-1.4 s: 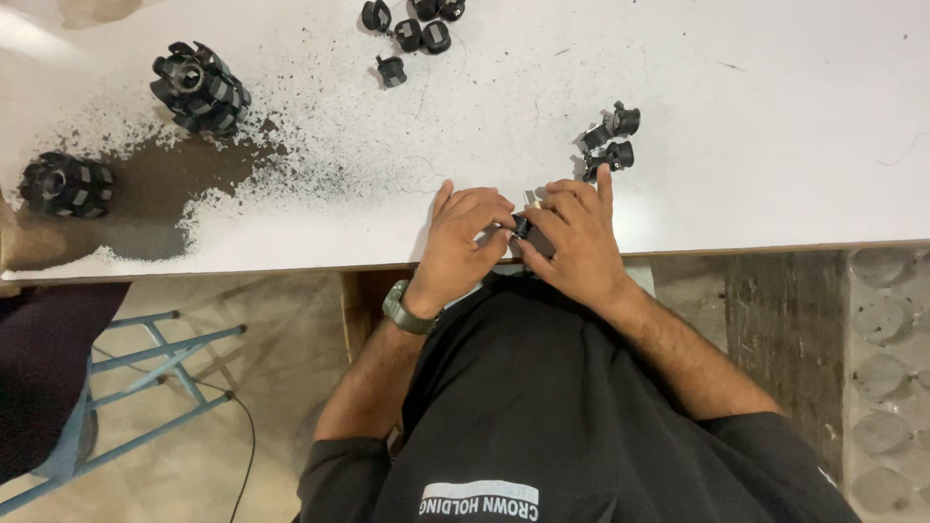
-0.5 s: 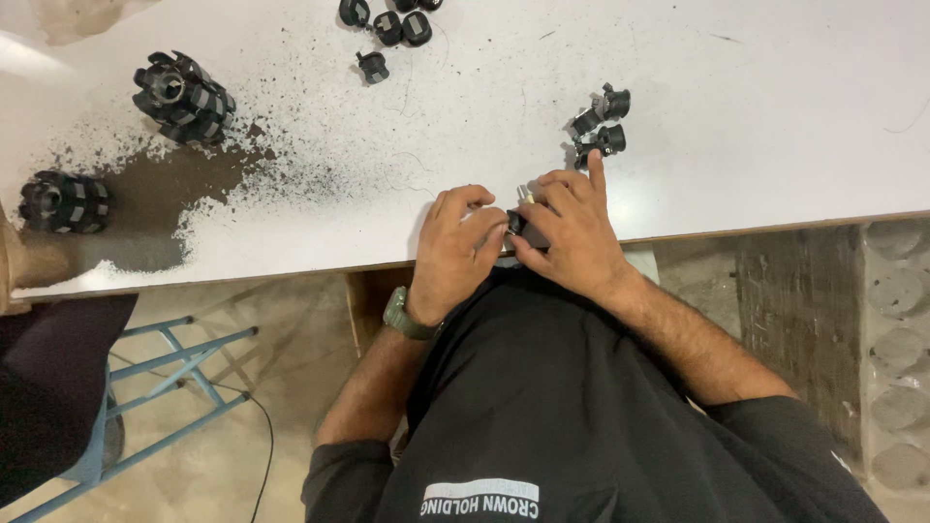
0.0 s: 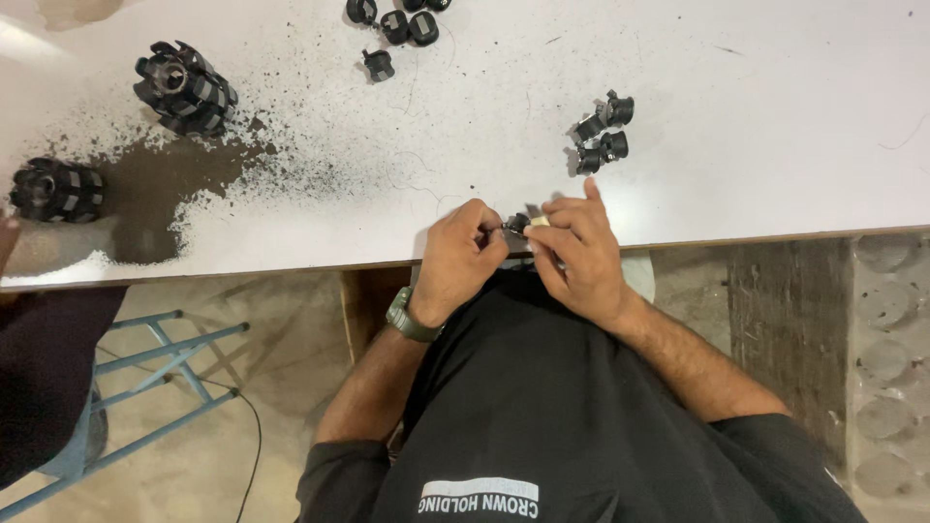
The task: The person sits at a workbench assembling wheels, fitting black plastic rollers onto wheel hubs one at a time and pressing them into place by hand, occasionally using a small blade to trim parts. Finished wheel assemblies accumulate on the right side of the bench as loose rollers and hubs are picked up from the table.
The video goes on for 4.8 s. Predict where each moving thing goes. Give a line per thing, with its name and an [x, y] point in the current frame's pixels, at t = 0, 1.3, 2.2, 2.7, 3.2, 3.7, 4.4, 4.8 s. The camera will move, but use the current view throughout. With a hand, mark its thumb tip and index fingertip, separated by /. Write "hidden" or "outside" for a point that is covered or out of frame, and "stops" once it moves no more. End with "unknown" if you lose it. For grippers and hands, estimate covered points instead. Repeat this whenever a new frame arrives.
small blade with taped handle: [536, 221] [679, 162] [533, 221] [589, 142] [519, 124] [612, 174] [585, 202] [568, 208]
bunch of small black rollers: [603, 134] outside hidden hidden hidden hidden hidden hidden
black wheel hub with metal centre: [45, 189] [45, 189] [63, 176] [542, 188] [485, 170] [401, 189] [542, 200] [535, 202]
black wheel hub with metal centre: [174, 78] [174, 78] [174, 78] [187, 72] [252, 149] [267, 156] stops
left hand: [498, 230]/[491, 229] [623, 57]/outside [62, 153]/[101, 109] outside [349, 201]/[230, 141] [424, 217]/[410, 138] [546, 229]/[542, 195] [500, 233]/[495, 218]
right hand: [534, 242]/[529, 230] [674, 171]/[681, 170] [536, 231]/[535, 228] [585, 155]/[580, 150] [525, 135]/[515, 137] [612, 186]/[628, 179] [584, 213]/[601, 200] [560, 209]/[566, 200]

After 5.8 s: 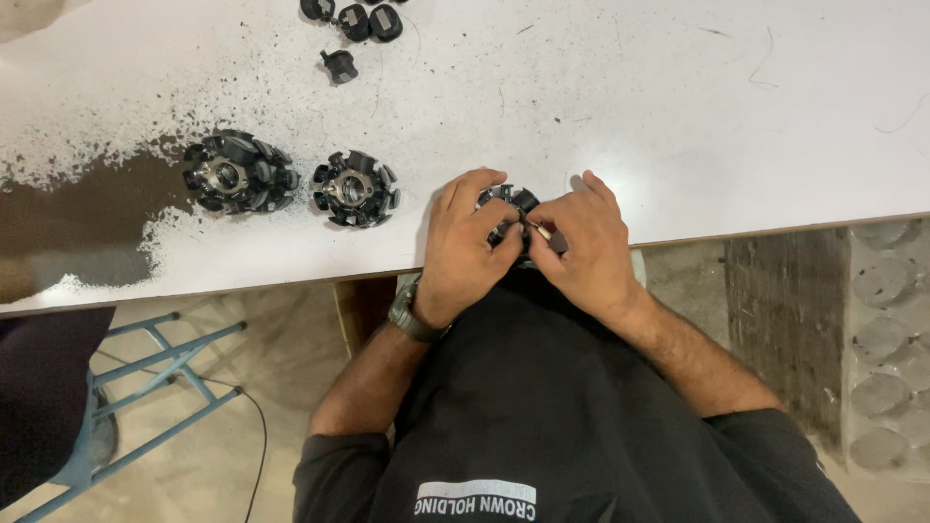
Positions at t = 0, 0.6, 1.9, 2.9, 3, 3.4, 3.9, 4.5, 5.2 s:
small blade with taped handle: [541, 231] [541, 231] [547, 218] [540, 237] [534, 236] [566, 215] [613, 185] [531, 239] [523, 238]
black wheel hub with metal centre: [507, 221] [511, 220] [508, 220] [514, 225] [513, 225] [518, 225] [600, 132] stops
black wheel hub with metal centre: [353, 189] [353, 189] [353, 189] [353, 189] [353, 189] [353, 189] [402, 202] [495, 231] [491, 230]
left hand: [514, 229]/[510, 216] [509, 220]/[501, 215] [494, 207]/[496, 193] [494, 220]/[492, 210] [493, 220]/[491, 214] [496, 232]/[492, 220] [445, 235]/[370, 137] [500, 234]/[487, 218] [498, 230]/[494, 224]
right hand: [534, 230]/[537, 222] [532, 233]/[536, 222] [537, 217]/[543, 208] [527, 233]/[529, 222] [523, 232]/[525, 224] [524, 220]/[522, 213] [610, 189]/[627, 179] [524, 242]/[527, 230] [517, 237]/[518, 228]

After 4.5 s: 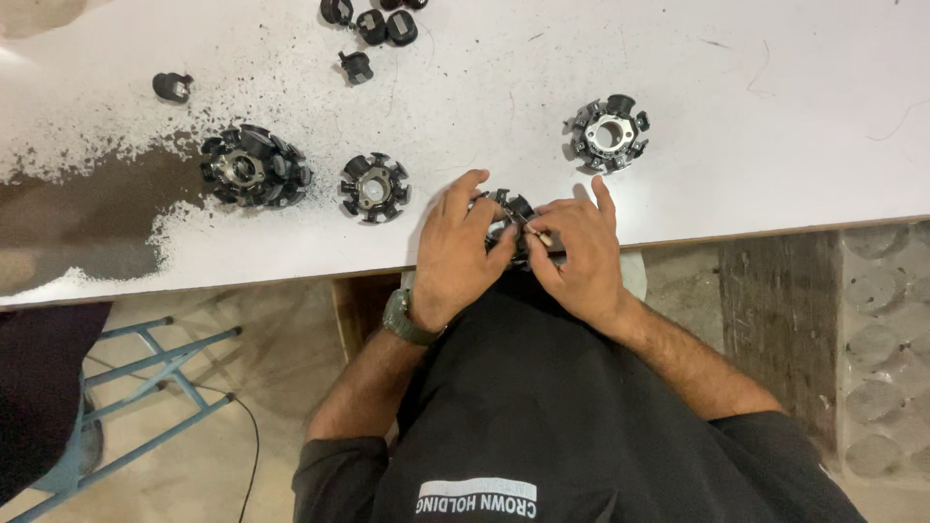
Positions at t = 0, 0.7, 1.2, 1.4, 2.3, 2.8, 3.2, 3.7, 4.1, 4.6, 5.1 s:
small blade with taped handle: [541, 235] [533, 234] [531, 236] [530, 236] [544, 219] [536, 233] [534, 235] hidden hidden hidden [623, 163]
black wheel hub with metal centre: [506, 227] [502, 226] [501, 224] [502, 223] [506, 223] [510, 227] [507, 227] [520, 229] [523, 229] [559, 196] [613, 144]
black wheel hub with metal centre: [373, 189] [373, 189] [373, 189] [373, 189] [373, 189] [373, 189] [373, 189] [373, 189] [373, 189] [373, 189] [487, 222]
left hand: [510, 230]/[497, 214] [508, 226]/[505, 220] [502, 228]/[494, 227] [502, 225]/[494, 224] [490, 209]/[490, 194] [495, 215]/[493, 203] [487, 224]/[483, 218] [503, 231]/[497, 227] [506, 235]/[501, 229] [458, 204]/[399, 168] [492, 254]/[475, 170]
right hand: [533, 239]/[537, 226] [527, 233]/[528, 224] [523, 237]/[522, 226] [523, 234]/[522, 225] [532, 219]/[538, 209] [526, 234]/[526, 223] [524, 233]/[525, 222] [534, 226]/[535, 220] [534, 229]/[538, 225] [570, 197]/[569, 191] [606, 163]/[617, 157]

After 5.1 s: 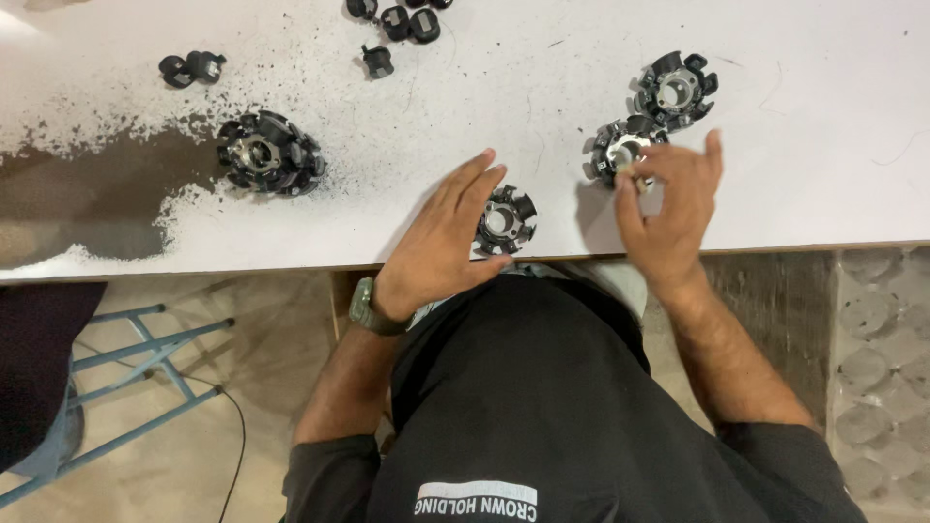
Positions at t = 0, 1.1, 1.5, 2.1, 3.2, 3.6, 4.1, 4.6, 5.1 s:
small blade with taped handle: [636, 171] [543, 231] [540, 227] [540, 225] [553, 216] [547, 222] [540, 229] [569, 207] [598, 184]
black wheel hub with metal centre: [628, 153] [644, 141] stops
black wheel hub with metal centre: [501, 221] [510, 221] [509, 219] [512, 220] [511, 219] [518, 223] stops
left hand: [502, 254]/[491, 170] [509, 220]/[504, 208] [510, 227]/[508, 215] [512, 220]/[504, 218] [500, 216]/[496, 193] [505, 215]/[508, 202] [497, 216]/[498, 203] [494, 226]/[493, 217] [505, 233]/[502, 225]
right hand: [620, 171]/[632, 165] [537, 230]/[538, 218] [534, 228]/[535, 215] [533, 229]/[536, 216] [541, 215]/[546, 207] [539, 211]/[543, 201] [528, 228]/[531, 215] [525, 229]/[524, 223] [528, 230]/[529, 225]

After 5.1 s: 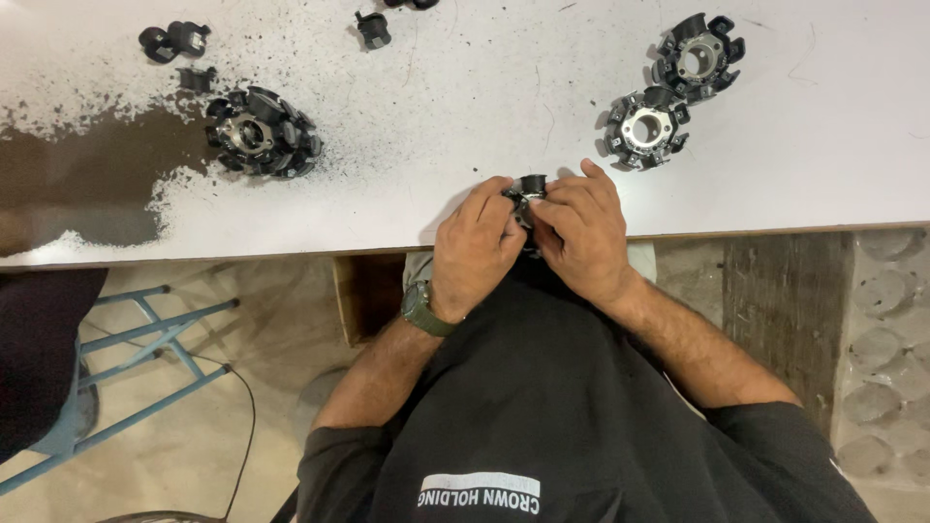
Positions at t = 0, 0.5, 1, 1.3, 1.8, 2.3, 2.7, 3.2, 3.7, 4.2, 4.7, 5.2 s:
small blade with taped handle: [611, 162] [643, 137] [625, 178] [563, 207] [546, 207] [551, 204] [553, 202] [556, 199] [558, 195] hidden hidden hidden
black wheel hub with metal centre: [527, 212] [623, 140] [654, 118] stops
black wheel hub with metal centre: [251, 134] [261, 126] [522, 198] [522, 197] [513, 198] [517, 197] [514, 201] [516, 194] [516, 195] [521, 202] stops
left hand: [511, 216]/[509, 207] [305, 140]/[227, 68] [553, 219]/[516, 139] [525, 204]/[515, 182] [514, 205]/[513, 192] [515, 198]/[508, 194] [515, 198]/[508, 197] [509, 191]/[499, 173] [497, 183]/[500, 169] [504, 188]/[502, 178] stops
right hand: [535, 212]/[537, 208] [636, 135]/[641, 128] [624, 186]/[642, 177] [559, 212]/[568, 200] [539, 209]/[540, 193] [541, 206]/[544, 194] [536, 208]/[535, 198] [543, 198]/[546, 188] [545, 195]/[548, 186] [536, 211]/[540, 199] stops

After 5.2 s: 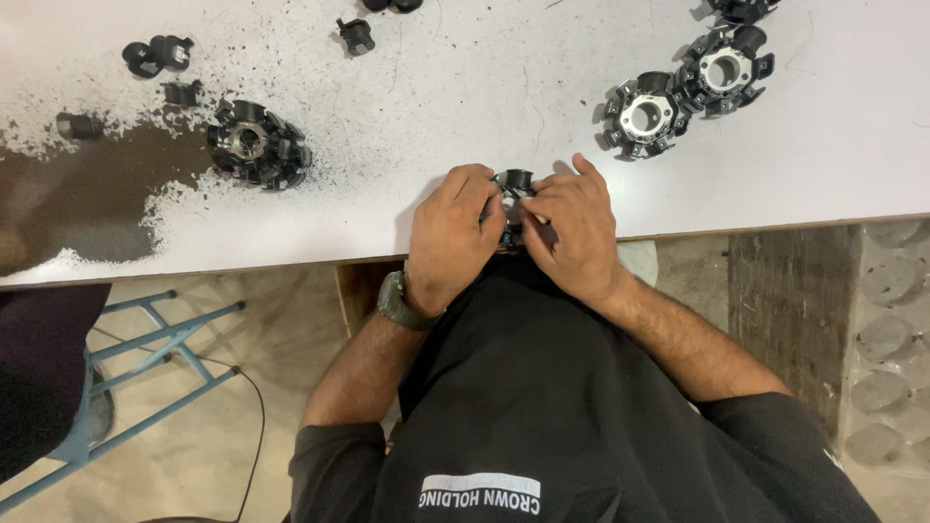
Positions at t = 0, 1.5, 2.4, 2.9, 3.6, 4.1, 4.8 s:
small blade with taped handle: hidden [617, 171] [532, 215] [532, 214] [541, 210] [545, 207] [537, 216]
black wheel hub with metal centre: [513, 208] [652, 121] stops
black wheel hub with metal centre: [251, 142] [498, 205] [498, 212] [501, 210] [496, 210] [498, 207] [508, 214]
left hand: [496, 199]/[493, 191] [531, 238]/[489, 159] [502, 219]/[501, 206] [498, 209]/[488, 207] [490, 212]/[474, 195] [488, 197]/[487, 181] [489, 201]/[490, 190]
right hand: [526, 213]/[528, 204] [616, 177]/[629, 165] [526, 218]/[526, 200] [523, 214]/[527, 203] [530, 210]/[536, 198] [530, 204]/[535, 196] [520, 216]/[525, 201]

